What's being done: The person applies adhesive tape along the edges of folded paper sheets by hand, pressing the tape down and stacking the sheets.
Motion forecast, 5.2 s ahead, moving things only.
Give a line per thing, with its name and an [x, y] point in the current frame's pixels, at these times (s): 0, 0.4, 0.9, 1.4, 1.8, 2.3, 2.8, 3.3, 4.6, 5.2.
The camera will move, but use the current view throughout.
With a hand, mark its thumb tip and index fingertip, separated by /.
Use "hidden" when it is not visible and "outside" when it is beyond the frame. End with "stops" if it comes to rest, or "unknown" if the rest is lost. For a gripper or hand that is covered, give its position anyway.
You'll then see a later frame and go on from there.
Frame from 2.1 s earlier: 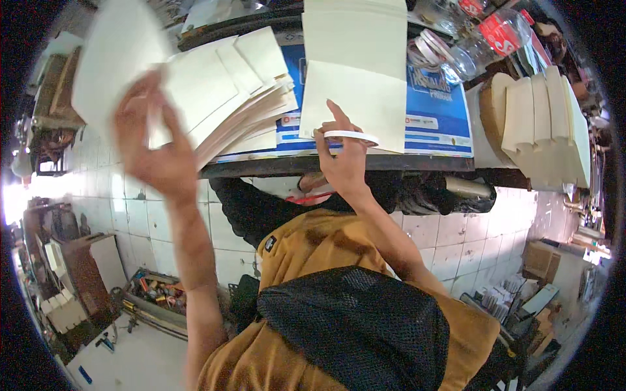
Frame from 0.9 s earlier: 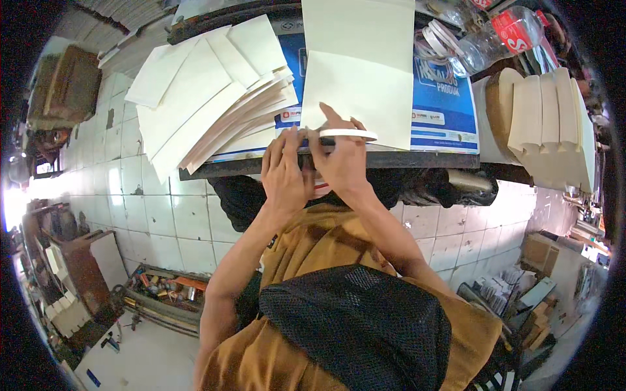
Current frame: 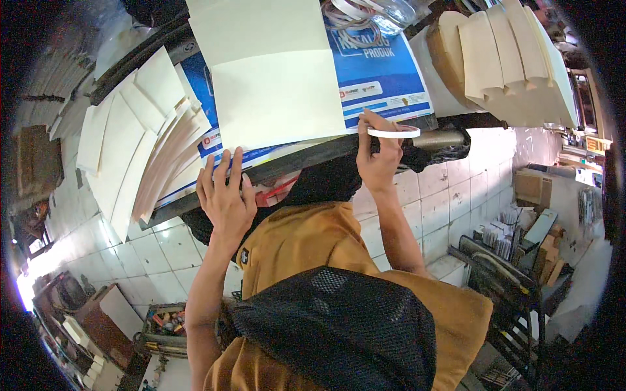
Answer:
white tape roll: [394, 131] [390, 132] [386, 131] [421, 163] [435, 154] [432, 145] [443, 169] [433, 153] [304, 152] [333, 143]
folded cream paper sheet: [96, 135] [96, 135] [96, 135] [96, 135] [96, 135] [96, 135] [99, 131] [75, 211] hidden hidden
folded cream paper sheet: [279, 98] [279, 97] [274, 102] [279, 98] [274, 87] [115, 148] [136, 142] stops
folded cream paper sheet: [257, 23] [257, 23] [257, 23] [257, 23] [257, 23] [257, 23] [257, 23] [257, 23] [287, 101] [290, 103]
left hand: [242, 179]/[239, 150] [244, 176]/[237, 149] [338, 135]/[312, 101] [346, 133]/[316, 99] [268, 163]/[278, 95] [144, 163]/[137, 135] [90, 134]/[95, 136] [89, 181]/[82, 185] [262, 192]/[241, 170] [277, 190]/[254, 164]
right hand: [363, 124]/[365, 116] [360, 125]/[361, 112] [353, 129]/[358, 110] [389, 148]/[390, 140] [420, 137]/[427, 128] [403, 124]/[408, 111] [431, 155]/[437, 146] [415, 136]/[419, 124] [269, 157]/[268, 123] [296, 144]/[312, 114]

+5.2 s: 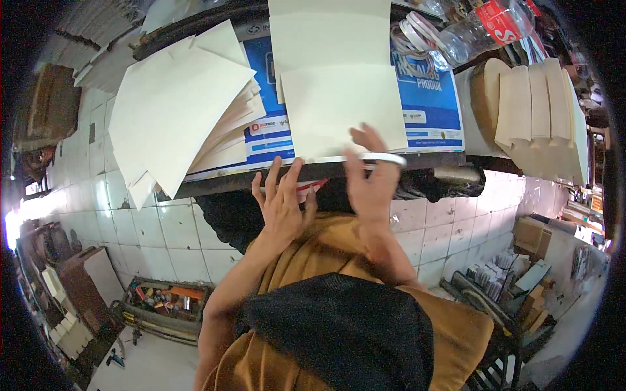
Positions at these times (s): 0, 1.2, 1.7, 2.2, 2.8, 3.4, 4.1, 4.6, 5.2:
white tape roll: [378, 158] [407, 159] [420, 174] [454, 205] [372, 129] [324, 87] [408, 90] [424, 96] [419, 98]
folded cream paper sheet: [343, 111] [325, 112] [322, 115] [332, 128] [171, 106] [167, 100] stops
folded cream paper sheet: [330, 29] [330, 29] [330, 29] [330, 29] [330, 29] [329, 49] [329, 55] [329, 58] [329, 60]
left hand: [308, 191]/[296, 161] [324, 163]/[309, 124] [365, 163]/[363, 130] [363, 172]/[369, 149] [192, 134]/[185, 101] [285, 150]/[264, 111] [300, 145]/[281, 105] [297, 145]/[291, 108] [294, 143]/[288, 107]
right hand: [343, 151]/[362, 126] [372, 156]/[382, 146] [389, 169]/[398, 154] [433, 184]/[441, 180] [334, 127]/[347, 102] [296, 104]/[301, 66] [375, 85]/[394, 67] [397, 93]/[402, 90] [391, 98]/[396, 92]

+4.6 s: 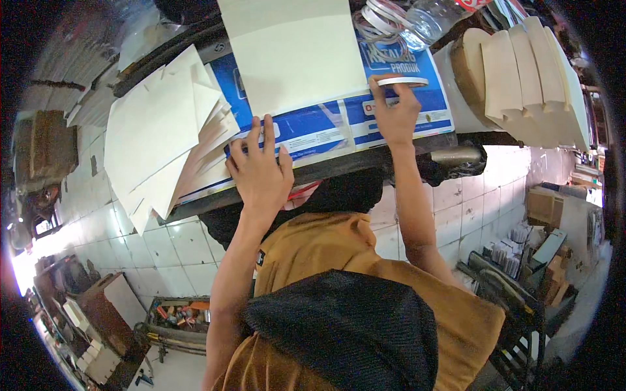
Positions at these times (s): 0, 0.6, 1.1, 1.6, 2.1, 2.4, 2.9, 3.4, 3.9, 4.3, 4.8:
white tape roll: [402, 82] [397, 85] [383, 107] [401, 153] [430, 189] [432, 184] [431, 184] [377, 159] [325, 161] [364, 139] [415, 112]
folded cream paper sheet: [298, 61] [300, 63] [293, 81] [291, 114] [298, 134] [88, 175] [152, 136] stops
folded cream paper sheet: hidden hidden [301, 32] [301, 32] [301, 32] [301, 32] [300, 32] [299, 116] stops
left hand: [280, 153]/[268, 118] [278, 151]/[266, 117] [308, 137]/[287, 104] [347, 152]/[332, 119] [350, 179]/[347, 141] [188, 168]/[166, 122] [295, 25]/outside [284, 124]/[279, 99] [271, 195]/[249, 173] [276, 194]/[259, 171] [282, 194]/[270, 169]
right hand: [373, 83]/[378, 79] [369, 89]/[373, 83] [355, 122]/[359, 113] [369, 149]/[372, 141] [416, 166]/[421, 155] [417, 165]/[420, 155] [412, 163]/[414, 152] [332, 148]/[334, 127] [283, 160]/[277, 138] unknown

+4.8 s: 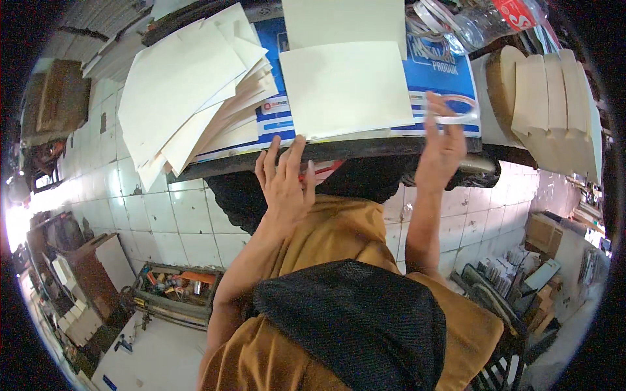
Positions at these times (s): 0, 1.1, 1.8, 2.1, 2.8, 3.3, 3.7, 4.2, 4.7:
white tape roll: [453, 109] [449, 134] [435, 145] [446, 199] [459, 175] [442, 155] [367, 136] [360, 141] [379, 139]
folded cream paper sheet: [346, 89] [350, 87] [336, 92] [335, 91] [182, 85] [177, 88] stops
folded cream paper sheet: [344, 21] [344, 21] [344, 21] [344, 21] [344, 21] [347, 61] [346, 92] stops
left hand: [306, 167]/[300, 139] [306, 168]/[303, 137] [384, 137]/[367, 100] [388, 144]/[369, 102] [217, 102]/[214, 76] [360, 98]/[353, 67] [284, 161]/[275, 130] [292, 168]/[286, 143] [311, 171]/[301, 140]
right hand: [425, 114]/[429, 102] [428, 121]/[429, 109] [401, 138]/[408, 133] [433, 166]/[439, 160] [459, 168]/[461, 156] [415, 137]/[429, 118] [321, 131]/[324, 104] [321, 137]/[321, 108] [341, 135]/[347, 115]

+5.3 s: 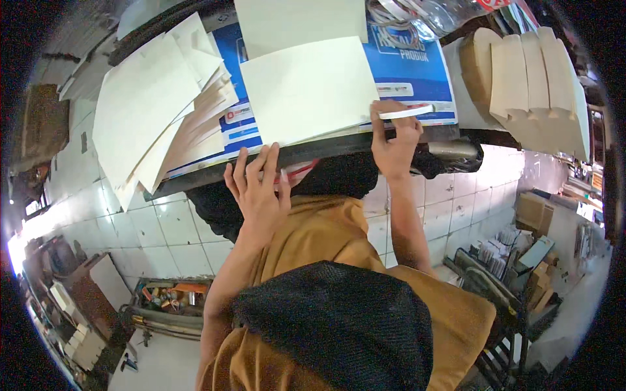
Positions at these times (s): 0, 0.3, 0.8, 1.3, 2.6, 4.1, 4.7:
white tape roll: [406, 111] [401, 111] [408, 142] [415, 139] [447, 178] [338, 134] [428, 105]
folded cream paper sheet: [309, 90] [310, 90] [306, 90] [303, 90] [142, 104] stops
folded cream paper sheet: [301, 22] [301, 22] [301, 22] [301, 22] [323, 8] [314, 84] [314, 86]
left hand: [281, 175]/[275, 145] [281, 176]/[275, 145] [347, 138]/[345, 108] [359, 134]/[337, 106] outside [281, 169]/[270, 144] [286, 172]/[279, 142]
right hand: [376, 116]/[376, 106] [371, 119]/[370, 109] [380, 137]/[383, 128] [382, 135]/[385, 126] [428, 161]/[434, 153] [296, 138]/[286, 114] [399, 104]/[401, 97]

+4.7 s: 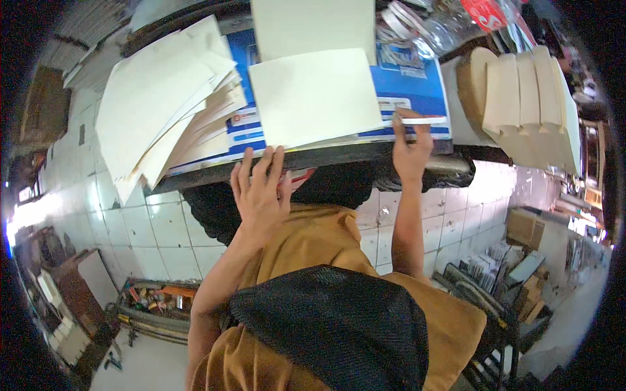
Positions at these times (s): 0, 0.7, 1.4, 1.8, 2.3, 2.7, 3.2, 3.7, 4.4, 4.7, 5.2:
white tape roll: [424, 120] [411, 119] [394, 159] [419, 213] [421, 179] [422, 186] [364, 164] [323, 155] [372, 139] [422, 128] [409, 125]
folded cream paper sheet: [316, 97] [313, 97] [299, 102] [303, 103] hidden [152, 99] stops
folded cream paper sheet: [314, 26] [314, 26] [314, 26] [314, 26] [314, 26] [324, 30] [313, 98] [315, 98] [315, 99] [314, 100] [308, 99]
left hand: [285, 178]/[280, 148] [283, 177]/[273, 145] [351, 149]/[344, 114] [360, 154]/[348, 115] [114, 148]/[68, 108] [303, 27]/outside [283, 137]/[277, 106] [268, 183]/[251, 155] [286, 180]/[269, 149] [285, 182]/[272, 150] [281, 181]/[274, 150]
right hand: [396, 118]/[399, 112] [385, 126]/[386, 115] [360, 152]/[366, 143] [389, 193]/[396, 180] [431, 180]/[431, 158] [430, 184]/[436, 151] [321, 146]/[329, 119] [282, 149]/[279, 127] [333, 133]/[342, 111] [395, 123]/[400, 112] [378, 128]/[379, 115]

